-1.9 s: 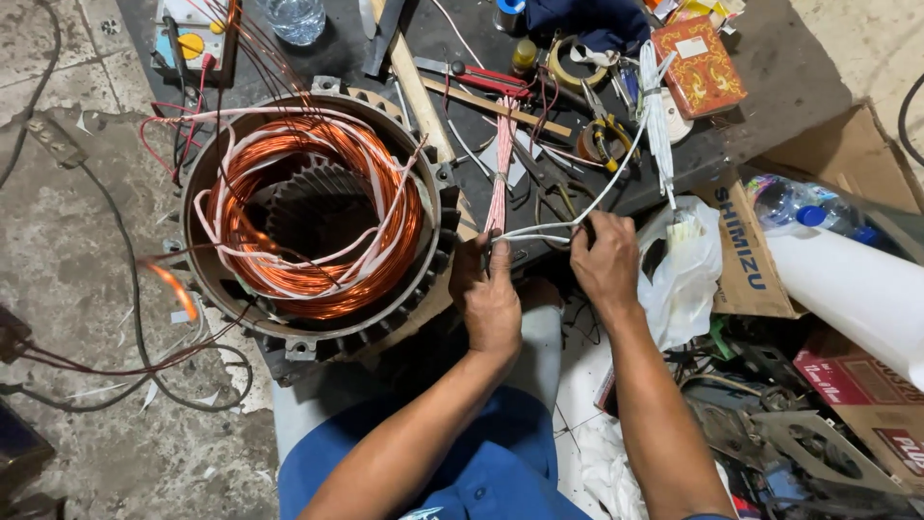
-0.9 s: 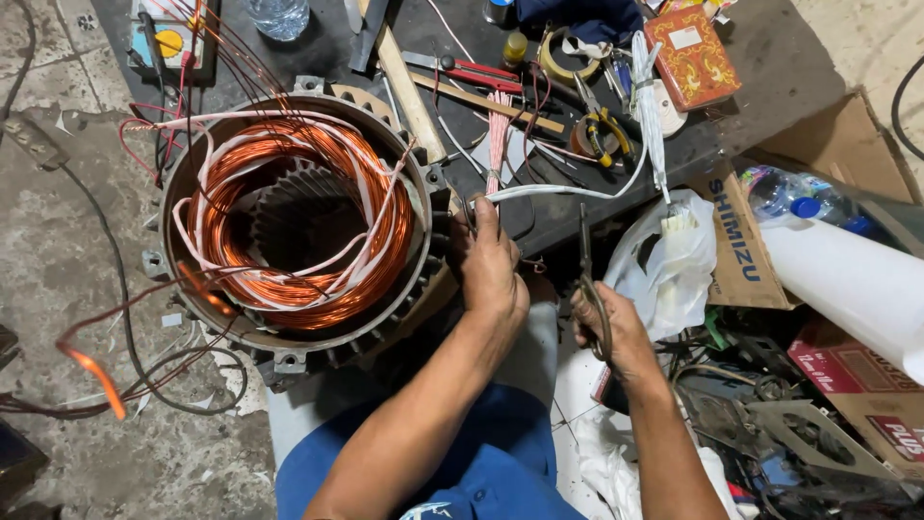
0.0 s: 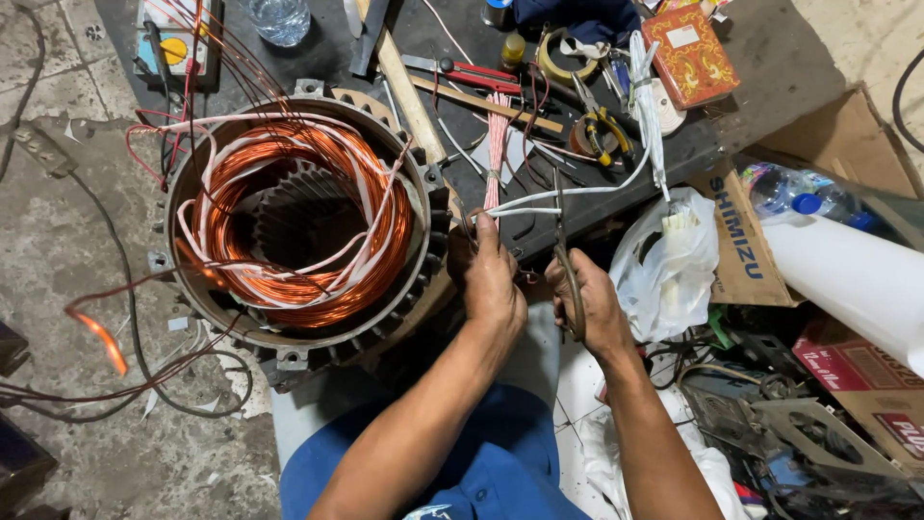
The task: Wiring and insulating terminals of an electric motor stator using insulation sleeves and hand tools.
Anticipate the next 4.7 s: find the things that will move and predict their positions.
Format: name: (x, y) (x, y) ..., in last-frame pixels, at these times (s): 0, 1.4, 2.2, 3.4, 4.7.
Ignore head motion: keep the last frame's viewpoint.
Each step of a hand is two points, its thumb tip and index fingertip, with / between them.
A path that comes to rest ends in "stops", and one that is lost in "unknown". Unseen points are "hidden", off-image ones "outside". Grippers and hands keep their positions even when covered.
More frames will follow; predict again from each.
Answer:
large metal scissors: (566, 272) (578, 323) (570, 326) (532, 200) (532, 200)
long white insulation sleeve: (603, 189) (519, 167) stops
dark red lead wire: hidden hidden hidden (475, 273) (403, 373)
left hand: (491, 220)/(490, 217) (523, 250)/(518, 238) (527, 273)/(523, 260) (515, 284)/(516, 270) (401, 388)/(443, 379)
right hand: (547, 261)/(545, 280) (595, 345)/(565, 368) (575, 335)/(564, 368) (503, 310)/(508, 288) (577, 195)/(601, 192)

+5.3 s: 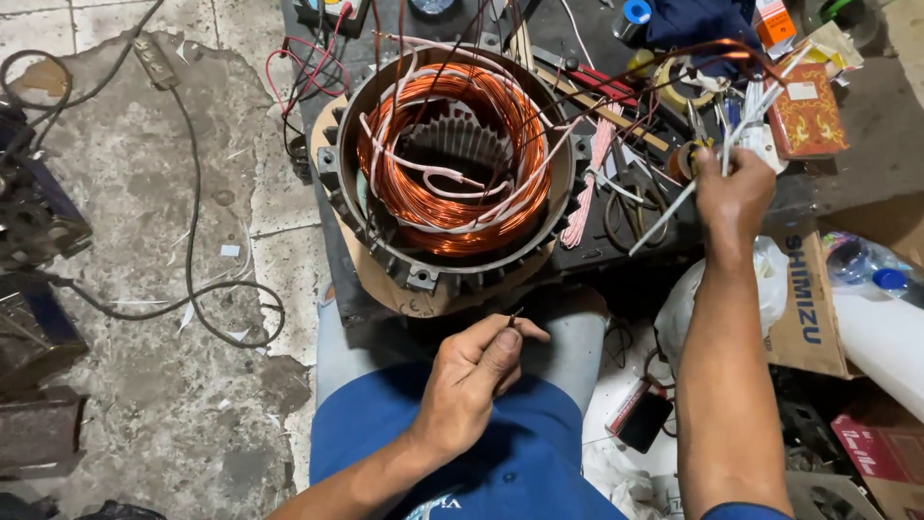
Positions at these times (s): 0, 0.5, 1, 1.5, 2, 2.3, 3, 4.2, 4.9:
short white insulation sleeve: (726, 152) (561, 379) (560, 412) (584, 378) (587, 344) (578, 327) (541, 339) (536, 342) (570, 363)
dark red lead wire: (514, 316) (531, 364) (512, 377) (508, 378) (502, 345) (507, 343) (510, 343) (511, 344) (518, 352)
left hand: (514, 331)/(544, 341) (529, 374)/(547, 398) (513, 384)/(518, 386) (502, 380)/(497, 377) (503, 349)/(501, 338) (510, 351)/(506, 337) (508, 349)/(506, 338) (507, 351)/(506, 340) (517, 357)/(513, 343)
right hand: (701, 152)/(713, 153) (554, 359)/(529, 338) (538, 385)/(522, 370) (572, 350)/(561, 351) (528, 363)/(524, 320) (534, 357)/(527, 309) (551, 346)/(541, 311) (548, 350)/(537, 319) (527, 362)/(523, 350)

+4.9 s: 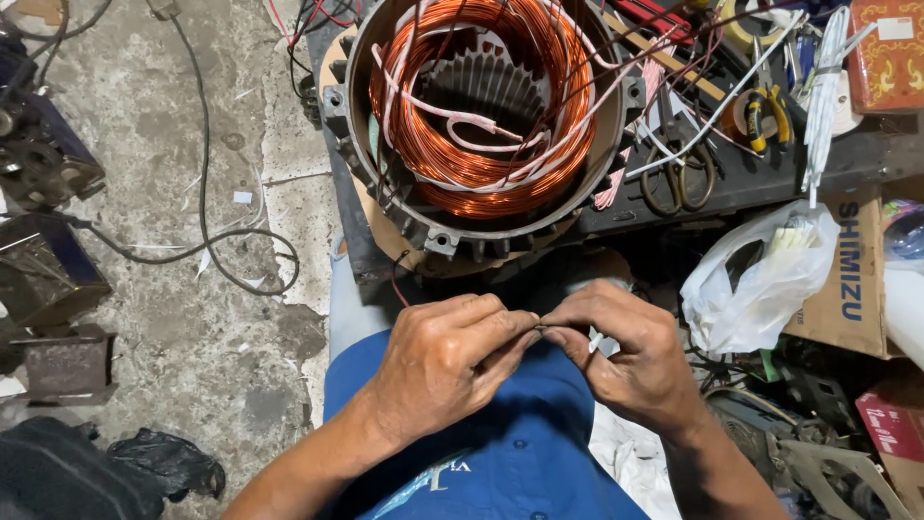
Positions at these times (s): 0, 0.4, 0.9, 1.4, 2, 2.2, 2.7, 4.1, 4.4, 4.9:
short white insulation sleeve: (595, 341) (594, 371) (595, 388) (583, 356) (568, 296) (561, 303) (553, 308) (545, 315) stops
dark red lead wire: (539, 326) (540, 326) (547, 329) (542, 321) (526, 304) (533, 310) (532, 311) (531, 316) stops
left hand: (537, 333)/(533, 317) (534, 323)/(521, 321) (529, 319)/(528, 321) (529, 324)/(533, 325) (513, 311)/(531, 298) (519, 318)/(537, 302) (521, 318)/(536, 305) (529, 322)/(530, 310) (532, 323)/(534, 316) (533, 321)/(534, 317)
right hand: (548, 337)/(543, 323) (554, 336)/(553, 316) (574, 339)/(565, 322) (590, 314)/(577, 291) (583, 302)/(576, 279) (593, 302)/(568, 285) (589, 305)/(561, 288) (556, 319)/(553, 303) (567, 314)/(554, 312) (572, 312)/(555, 309)

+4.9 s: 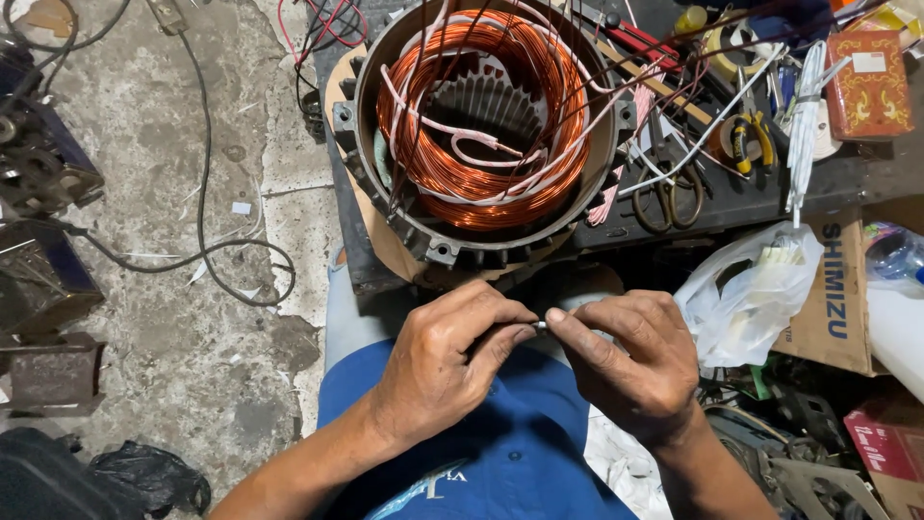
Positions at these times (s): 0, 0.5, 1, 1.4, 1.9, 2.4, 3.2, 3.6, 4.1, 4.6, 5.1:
short white insulation sleeve: (543, 325) (547, 326) (551, 328) (546, 327) (541, 326) (535, 324) (527, 321) (533, 317) (533, 313) (546, 302) (566, 300)
dark red lead wire: (531, 324) (534, 326) (536, 328) (534, 327) hidden hidden hidden (516, 316) (516, 315) (512, 302) (527, 302)
left hand: (530, 326)/(531, 323) (535, 334)/(539, 324) (533, 328)/(535, 322) (533, 332)/(533, 317) (533, 332)/(541, 303) (534, 323)/(531, 314) (521, 324)/(516, 315) (512, 318)/(503, 314) (512, 317)/(507, 308) (506, 305)/(511, 298) (521, 303)/(536, 298)
right hand: (567, 319)/(551, 316) (554, 345)/(551, 327) (562, 330)/(563, 328) (550, 346)/(554, 321) (554, 334)/(549, 317) (555, 324)/(539, 310) (549, 329)/(530, 314) (562, 327)/(541, 311) (561, 326)/(540, 311) (568, 313)/(571, 276) (602, 311)/(602, 295)

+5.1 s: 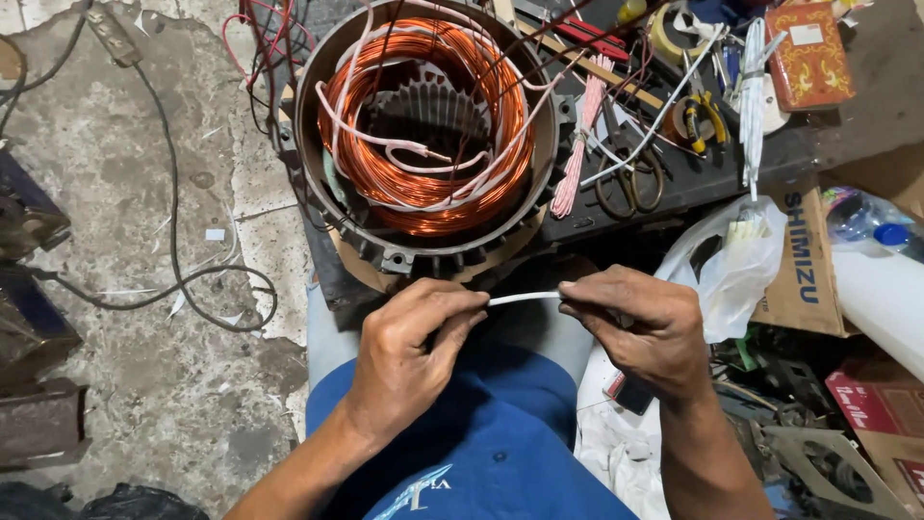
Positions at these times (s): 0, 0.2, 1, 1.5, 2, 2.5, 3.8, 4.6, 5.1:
short white insulation sleeve: (524, 296) (520, 303) (528, 290) (536, 284) (532, 293) (529, 292) (659, 232) (570, 98) (570, 98)
dark red lead wire: (487, 302) (482, 312) (554, 295) (515, 305) (516, 311) (524, 298) (641, 239) (572, 51) (572, 51)
left hand: (480, 303)/(493, 297) (475, 307)/(486, 298) (484, 302)/(493, 296) (503, 311)/(515, 323) (531, 279)/(570, 310) (530, 290)/(560, 314) (525, 342)/(523, 285) (502, 242)/(505, 233) (507, 242)/(510, 232)
right hand: (562, 302)/(559, 287) (561, 306)/(555, 295) (562, 312)/(566, 279) (578, 255)/(570, 256) (575, 252)/(570, 255) (587, 254)/(577, 258) (724, 222)/(719, 222) (607, 147)/(615, 132) (594, 112)/(598, 121)

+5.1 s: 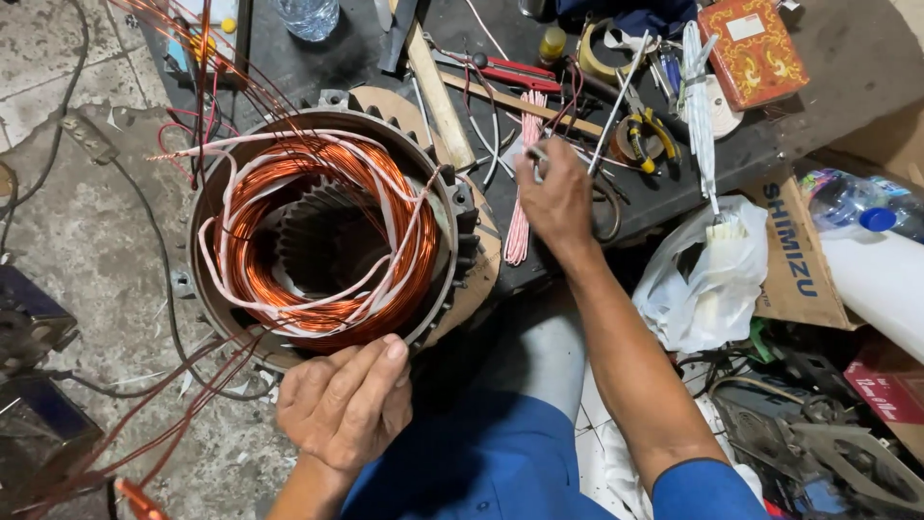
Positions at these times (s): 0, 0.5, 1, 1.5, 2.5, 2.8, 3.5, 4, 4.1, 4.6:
short white insulation sleeve: hidden (586, 172) (532, 151) (631, 95) (725, 369) (730, 398) (604, 425) (588, 417) (575, 411) (576, 216)
dark red lead wire: (575, 92) (575, 92) (575, 92) (607, 45) (667, 347) (673, 369) (534, 391) (530, 401) (520, 396) (495, 356)
left hand: (400, 354)/(398, 347) (402, 351)/(400, 347) (398, 354)/(396, 350) (394, 354)/(396, 354) outside/(559, 484) outside/(591, 511) (526, 436)/(548, 417) (522, 425)/(528, 410) (515, 415)/(520, 401) (488, 381)/(490, 364)
right hand: (520, 155)/(530, 160) (576, 174)/(580, 175) (537, 157)/(536, 156) (595, 90)/(596, 91) (676, 348)/(658, 368) (681, 389)/(666, 401) (542, 415)/(527, 376) (535, 396)/(525, 399) (521, 395)/(513, 395) (575, 237)/(588, 222)

